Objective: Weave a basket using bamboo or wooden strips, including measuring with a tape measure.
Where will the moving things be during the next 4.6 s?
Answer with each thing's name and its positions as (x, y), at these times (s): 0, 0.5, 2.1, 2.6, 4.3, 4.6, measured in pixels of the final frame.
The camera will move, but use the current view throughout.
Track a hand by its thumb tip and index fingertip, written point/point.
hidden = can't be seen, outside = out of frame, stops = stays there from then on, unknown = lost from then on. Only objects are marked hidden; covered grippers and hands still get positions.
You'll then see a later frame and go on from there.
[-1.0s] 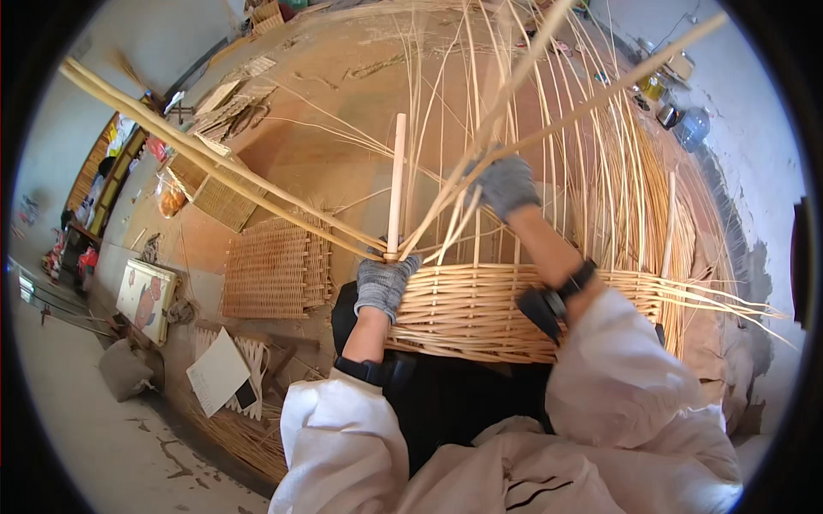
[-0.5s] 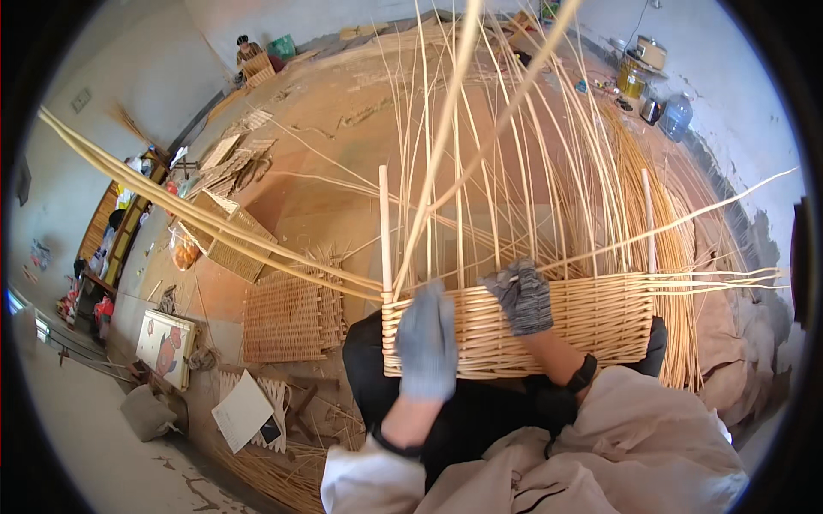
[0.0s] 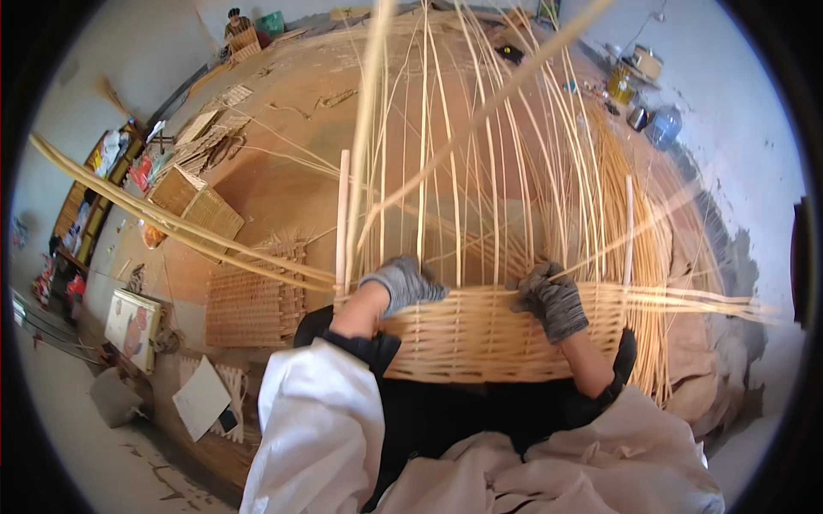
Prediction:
long thin weaving strip: (630, 235) (684, 295) hidden hidden hidden hidden
long thin weaving strip: hidden hidden hidden hidden (393, 167) (529, 255)
left hand: (441, 288)/(420, 275) (453, 261)/(420, 267) (572, 305)/(558, 260) (553, 325)/(546, 289) (449, 331)/(411, 274) (424, 277)/(408, 284)
right hand: (533, 261)/(537, 257) (552, 235)/(546, 221) (599, 247)/(597, 225) (641, 264)/(647, 254) (414, 202)/(417, 180) (507, 254)/(512, 247)

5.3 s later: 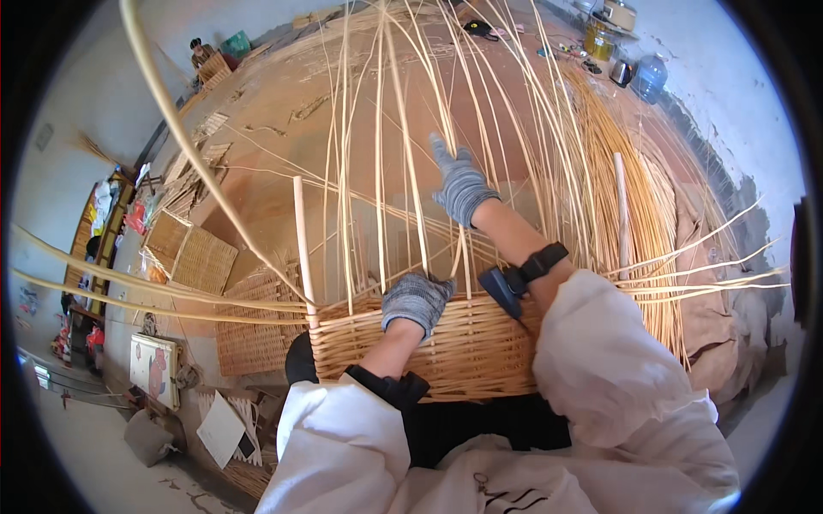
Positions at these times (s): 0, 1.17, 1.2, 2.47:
woven wicker basket panel: (469, 347) (482, 324) (482, 326) (496, 330)
long thin weaving strip: (444, 141) (695, 236) (704, 233) (693, 245)
left hand: (457, 284)/(434, 289) (535, 262)/(506, 270) (535, 264)/(505, 271) (620, 266)/(607, 242)
right hand: (462, 174)/(461, 166) (623, 244)/(624, 241) (627, 241)/(626, 237) (663, 244)/(655, 241)

